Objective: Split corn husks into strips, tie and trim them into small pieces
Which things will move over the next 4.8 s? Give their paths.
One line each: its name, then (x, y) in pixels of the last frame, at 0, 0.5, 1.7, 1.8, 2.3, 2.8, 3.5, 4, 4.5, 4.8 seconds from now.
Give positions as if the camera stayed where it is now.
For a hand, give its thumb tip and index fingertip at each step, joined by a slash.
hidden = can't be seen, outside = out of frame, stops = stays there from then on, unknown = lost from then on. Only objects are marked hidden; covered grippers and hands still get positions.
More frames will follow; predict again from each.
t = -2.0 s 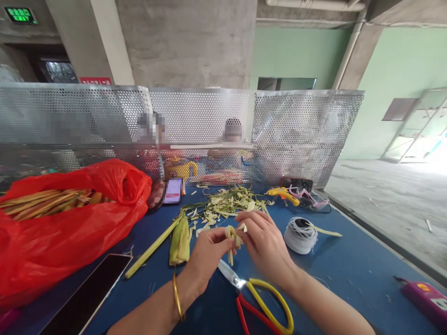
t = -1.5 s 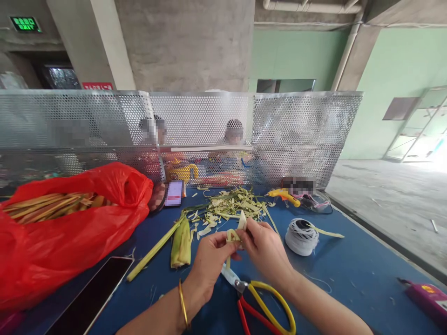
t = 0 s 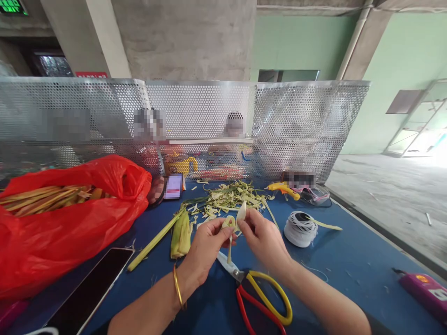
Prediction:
pale knotted corn husk strips: (231, 224) (224, 223) (233, 226) (234, 227) (236, 232) (252, 257) (246, 250) (229, 230) (229, 228) (230, 225)
left hand: (240, 226)/(240, 225) (231, 219)/(227, 225) (235, 229)/(241, 227) (236, 231)/(241, 230) (238, 238)/(244, 243) (245, 263)/(248, 275) (254, 255)/(244, 274) (239, 228)/(236, 239) (236, 226)/(236, 235) (235, 221)/(228, 233)
right hand: (240, 220)/(243, 228) (239, 234)/(226, 241) (241, 232)/(248, 247) (240, 231)/(248, 247) (236, 229)/(238, 231) (239, 223)/(246, 234) (243, 210)/(245, 221) (237, 230)/(240, 237) (243, 216)/(239, 215) (227, 247)/(223, 250)

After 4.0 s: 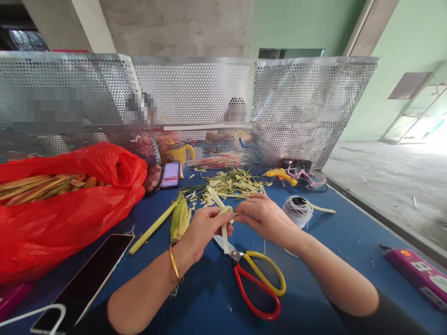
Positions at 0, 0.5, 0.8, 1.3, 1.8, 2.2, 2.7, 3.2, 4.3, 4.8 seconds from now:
pale knotted corn husk strips: (227, 214) (227, 212) (227, 210) (225, 204) (221, 203) (222, 204) (227, 212) (230, 221) (229, 216) (236, 221)
left hand: (236, 212)/(233, 223) (233, 211)/(234, 219) (233, 206)/(225, 217) (234, 206)/(231, 215) (229, 203)/(225, 208) (231, 205)/(224, 210) (232, 203)/(226, 217) (240, 223)/(240, 233) (233, 202)/(239, 222) (245, 220)/(243, 231)
right hand: (235, 215)/(238, 221) (241, 201)/(236, 200) (225, 230)/(221, 233) (223, 245)/(218, 243) (230, 210)/(233, 218) (240, 212)/(247, 227) (233, 205)/(238, 217) (234, 202)/(243, 216) (250, 188)/(249, 186) (235, 201)/(240, 214)

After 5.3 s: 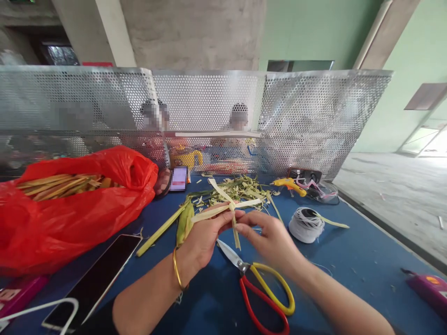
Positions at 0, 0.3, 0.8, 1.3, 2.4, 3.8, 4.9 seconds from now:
pale knotted corn husk strips: (232, 207) (232, 210) (229, 209) (232, 216) (239, 230) (219, 243) (229, 234)
left hand: (238, 211)/(235, 206) (240, 215)/(238, 209) (235, 214)/(236, 210) (242, 215)/(236, 219) (246, 225)/(246, 238) (227, 239)/(218, 249) (239, 245)/(236, 258)
right hand: (238, 222)/(243, 235) (233, 225)/(237, 244) (242, 219)/(244, 214) (241, 227)/(250, 244) (253, 201)/(249, 205) (236, 233)/(233, 248) (229, 230)/(234, 238)

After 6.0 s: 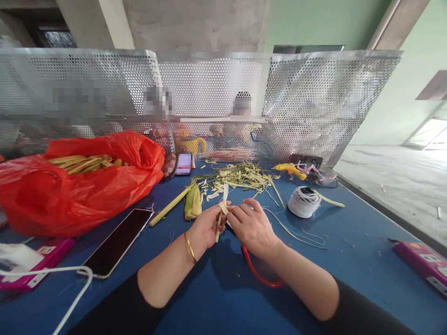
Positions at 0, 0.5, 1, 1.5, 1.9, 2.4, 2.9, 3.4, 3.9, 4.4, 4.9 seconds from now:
pale knotted corn husk strips: (223, 207) (225, 209) (227, 206) (232, 207) (236, 207) (238, 206) (226, 202) (233, 204) (240, 206) (230, 203) (229, 201)
right hand: (231, 214)/(229, 220) (326, 144)/(271, 190) (220, 232)/(218, 236) (226, 227)/(223, 232) (241, 202)/(245, 211) (243, 201)/(250, 211) (239, 206)/(240, 203) (240, 207)/(232, 211) (244, 201)/(247, 212) (242, 204)/(238, 209) (239, 197)/(240, 208)

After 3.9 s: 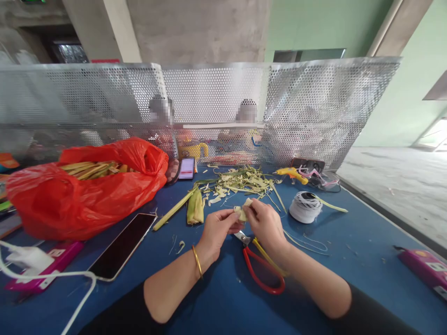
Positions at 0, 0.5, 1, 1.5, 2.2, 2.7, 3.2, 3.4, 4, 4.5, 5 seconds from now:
pale knotted corn husk strips: (240, 212) (230, 209) (230, 207) (233, 214) (236, 213) (236, 213) (235, 213) (235, 213) (236, 214) (238, 217) (245, 228)
left hand: (245, 214)/(243, 215) (235, 211)/(231, 212) (233, 209)/(230, 209) (236, 214)/(228, 212) (242, 214)/(232, 212) (239, 213)/(231, 213) (240, 215)/(232, 213) (239, 215)/(231, 213) (242, 214)/(235, 214) (244, 218)/(237, 217) (246, 228)/(247, 227)
right hand: (244, 207)/(247, 219) (242, 210)/(239, 215) (240, 204)/(240, 214) (240, 208)/(244, 212) (243, 202)/(240, 203) (241, 209)/(231, 211) (242, 212)/(241, 217) (241, 214)/(241, 220) (242, 214)/(239, 217) (242, 216)/(242, 218) (240, 218)/(243, 221)

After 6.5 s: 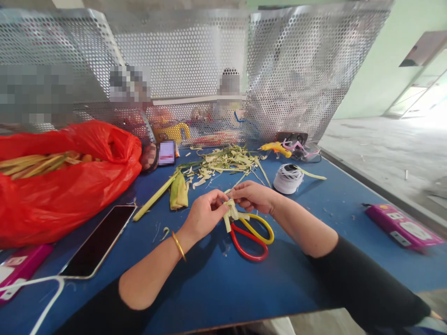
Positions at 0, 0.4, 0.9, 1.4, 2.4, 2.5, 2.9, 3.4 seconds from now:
pale knotted corn husk strips: (231, 207) (233, 210) (236, 216) (226, 208) (220, 193) (219, 194) (213, 191) (216, 192)
left hand: (230, 207)/(229, 205) (234, 210)/(230, 208) (241, 216)/(241, 222) (238, 207)/(236, 210) (225, 193)/(223, 201) (225, 194)/(223, 201) (217, 184)/(214, 194) (220, 192)/(216, 193)
right hand: (225, 198)/(236, 199) (224, 188)/(232, 196) (229, 182)/(234, 188) (225, 178)/(229, 182) (226, 187)/(230, 194) (223, 194)/(229, 202) (221, 200)/(214, 201) (220, 205)/(217, 207)

